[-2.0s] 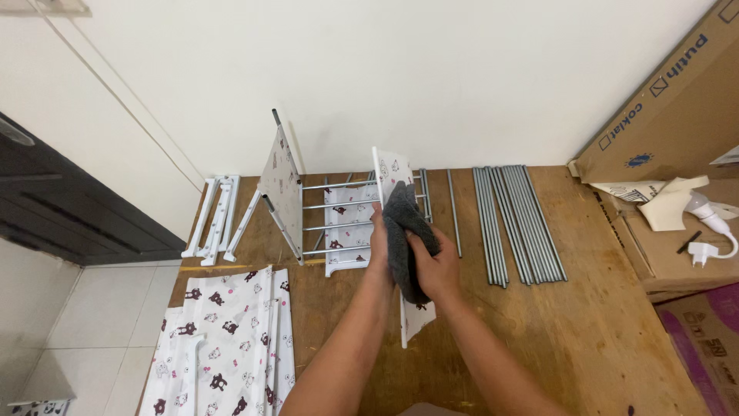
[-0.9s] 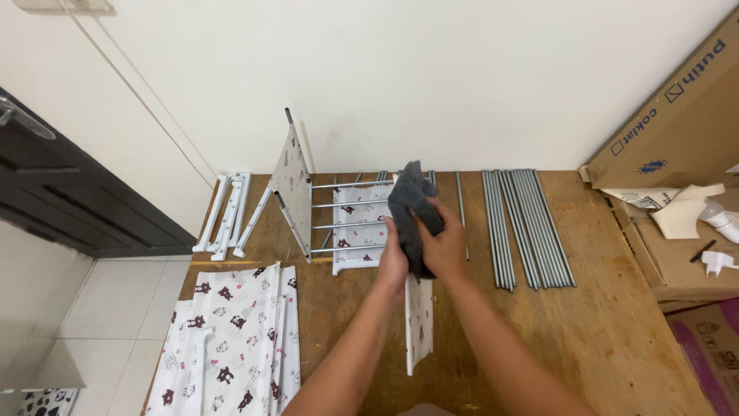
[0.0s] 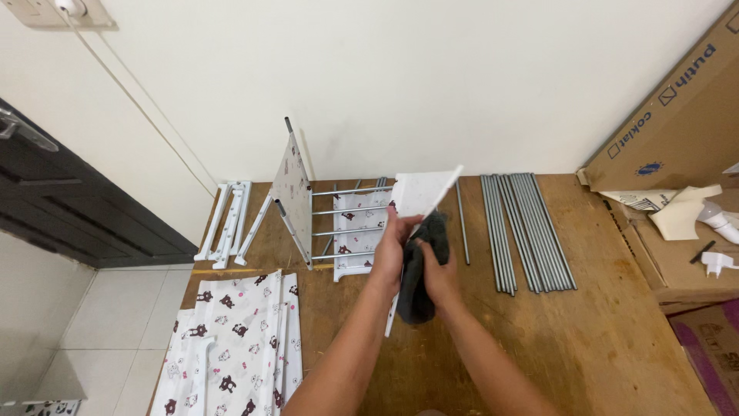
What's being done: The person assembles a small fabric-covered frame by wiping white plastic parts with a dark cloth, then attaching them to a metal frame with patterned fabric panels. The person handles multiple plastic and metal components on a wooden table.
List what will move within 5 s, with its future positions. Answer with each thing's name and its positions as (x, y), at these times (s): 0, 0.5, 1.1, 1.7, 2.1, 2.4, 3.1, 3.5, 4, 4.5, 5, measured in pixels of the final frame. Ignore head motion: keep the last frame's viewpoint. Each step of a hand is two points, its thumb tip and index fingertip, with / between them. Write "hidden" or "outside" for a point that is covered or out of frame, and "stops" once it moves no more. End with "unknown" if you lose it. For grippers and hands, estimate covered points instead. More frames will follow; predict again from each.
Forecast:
dark gray cloth: (418, 268) (409, 280) (421, 283) (434, 266) (407, 246) (406, 259) (408, 271) (421, 277) (432, 244) (424, 266) (433, 280)
white bear-patterned fabric panel: (416, 214) (415, 221) (410, 227) (422, 232) (421, 232) (396, 236) (394, 228) (417, 231) (413, 222) (403, 236) (408, 240)
left hand: (388, 212)/(424, 220) (383, 209)/(416, 202) (388, 237)/(419, 226) (409, 251)/(421, 233) (365, 234)/(400, 222) (360, 237)/(400, 226) (360, 229)/(394, 213) (405, 238)/(405, 228) (402, 235)/(429, 234) (379, 245)/(412, 232) (387, 249)/(414, 237)
right hand: (421, 243)/(426, 242) (417, 267)/(416, 260) (410, 247)/(414, 245) (449, 220)/(428, 238) (389, 248)/(416, 232) (392, 255)/(411, 247) (399, 260)/(409, 255) (417, 247)/(424, 241) (419, 229)/(430, 228) (404, 242)/(424, 236) (426, 229)/(438, 235)

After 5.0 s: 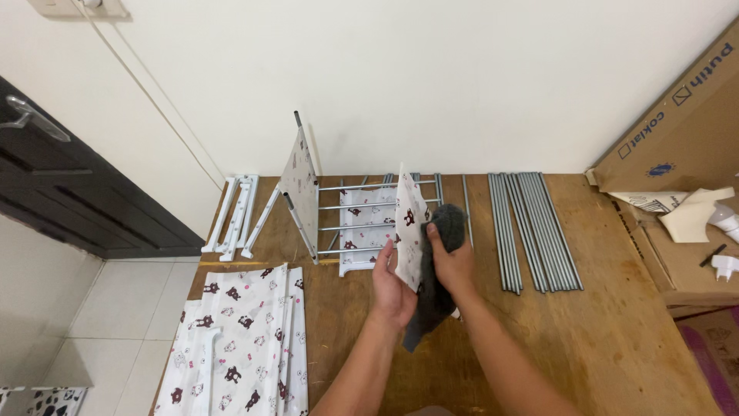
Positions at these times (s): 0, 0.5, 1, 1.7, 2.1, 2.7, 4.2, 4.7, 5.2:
dark gray cloth: (434, 277) (423, 257) (429, 253) (463, 262) (447, 262) (450, 261) (441, 260) (430, 261) (437, 263)
white bear-patterned fabric panel: (410, 237) (396, 237) (392, 224) (417, 234) (407, 218) (400, 223) (400, 228) (394, 230) (396, 235)
left hand: (388, 246)/(416, 235) (391, 241)/(413, 227) (385, 219)/(415, 207) (409, 234)/(435, 228) (413, 221)/(434, 213) (409, 222)/(433, 216) (401, 227)/(431, 215) (385, 229)/(413, 214) (382, 236)/(407, 215)
right hand: (428, 226)/(439, 233) (404, 240)/(421, 234) (407, 236)/(423, 233) (438, 227)/(456, 222) (430, 224)/(435, 228) (420, 229)/(435, 231) (410, 231)/(429, 223) (406, 232)/(423, 225) (413, 228)/(433, 223)

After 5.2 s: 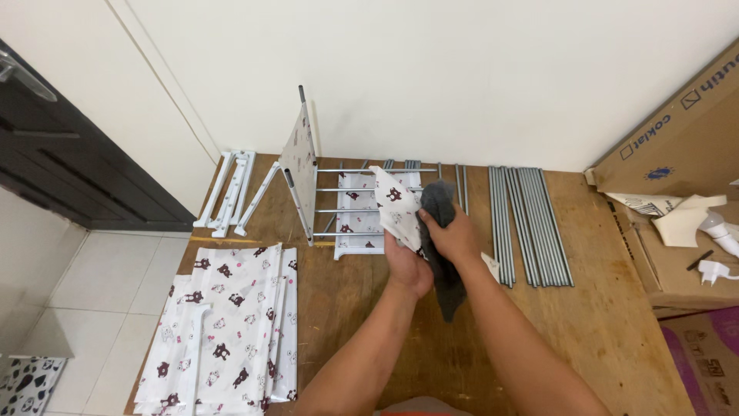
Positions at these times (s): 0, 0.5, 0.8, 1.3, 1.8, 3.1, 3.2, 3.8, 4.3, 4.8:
dark gray cloth: (440, 248) (449, 250) (437, 253) (422, 238) (418, 230) (431, 222) (420, 226) (441, 285) (462, 314) (462, 314)
white bear-patterned fabric panel: (402, 217) (408, 228) (399, 222) (396, 241) (394, 235) (408, 233) (395, 223) (415, 225) (422, 212) (433, 191)
left hand: (387, 217)/(414, 198) (384, 219)/(416, 203) (358, 220)/(411, 218) (391, 213)/(434, 212) (392, 205)/(417, 197) (401, 210)/(424, 203) (393, 203)/(420, 193) (399, 219)/(425, 214) (410, 208)/(425, 212) (388, 217)/(388, 216)
right hand: (419, 211)/(438, 209) (433, 215)/(454, 211) (423, 234)/(434, 228) (410, 238)/(426, 224) (402, 227)/(413, 223) (413, 216)/(425, 214) (408, 221)/(420, 217) (432, 294)/(446, 277) (468, 252)/(433, 254) (461, 222)/(469, 223)

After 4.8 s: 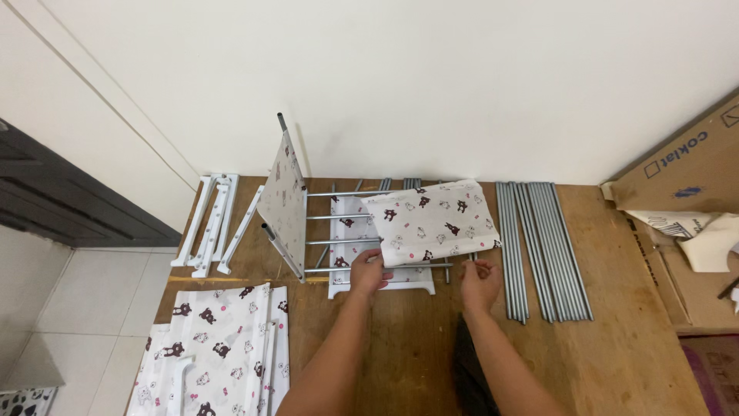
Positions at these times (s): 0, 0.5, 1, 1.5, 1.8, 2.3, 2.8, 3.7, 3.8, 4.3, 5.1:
white bear-patterned fabric panel: (433, 223) (432, 221) (428, 221) (426, 221) (428, 217) (461, 195) (497, 192) (494, 233) (496, 229) (503, 231) (502, 231)
left hand: (383, 254)/(383, 251) (376, 261)/(376, 258) (376, 274)/(375, 264) (376, 275)/(374, 263) (376, 273)/(373, 264) (376, 271)/(373, 264) (378, 273)/(374, 266) (415, 272)/(416, 267) (414, 269)/(415, 265) (414, 266)/(416, 260) (416, 263)/(418, 258)
right hand: (466, 260)/(475, 261) (395, 270)/(395, 261) (402, 267)/(401, 263) (399, 272)/(397, 257) (396, 265)/(393, 258) (479, 150)/(486, 147) (468, 243)/(463, 236) (439, 269)/(438, 264) (444, 262)/(444, 258) (455, 263)/(455, 258) (457, 259)/(455, 253)

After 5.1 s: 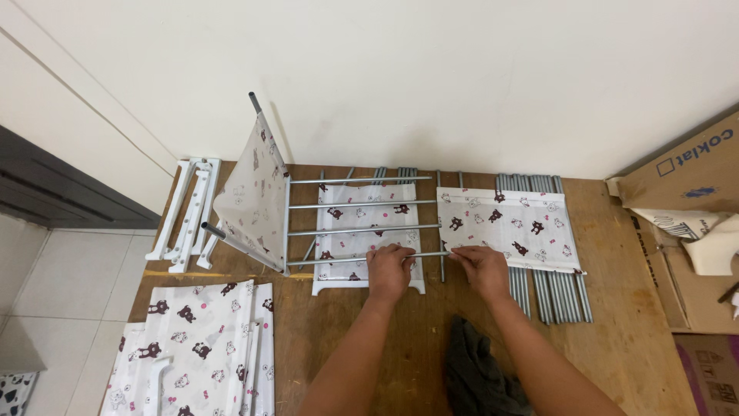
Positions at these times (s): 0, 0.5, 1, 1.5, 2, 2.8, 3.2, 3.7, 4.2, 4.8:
left hand: (411, 259)/(414, 254) (410, 259)/(413, 254) (411, 258)/(413, 253) (410, 259)/(413, 253) (411, 259)/(412, 254) (411, 259)/(411, 254) (429, 259)/(430, 253) stops

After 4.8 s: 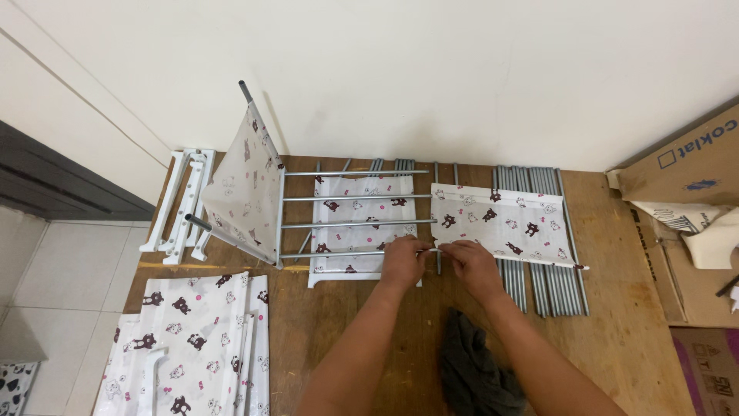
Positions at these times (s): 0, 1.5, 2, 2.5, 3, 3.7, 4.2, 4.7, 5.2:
white bear-patterned fabric panel: (501, 225) (501, 228) (509, 241) (496, 239) (487, 215) stops
left hand: (428, 253)/(429, 247) (409, 230)/(408, 222) (407, 232)/(407, 222) (407, 232)/(405, 222) (406, 200)/(406, 195) (409, 177)/(418, 174) stops
right hand: (454, 258)/(442, 245) (453, 205)/(463, 200) (479, 224)/(481, 220) (480, 225)/(480, 215) (433, 177)/(437, 164) (428, 183)/(429, 177) (434, 177)/(434, 175) (437, 174)/(439, 168) (435, 172)/(435, 167)

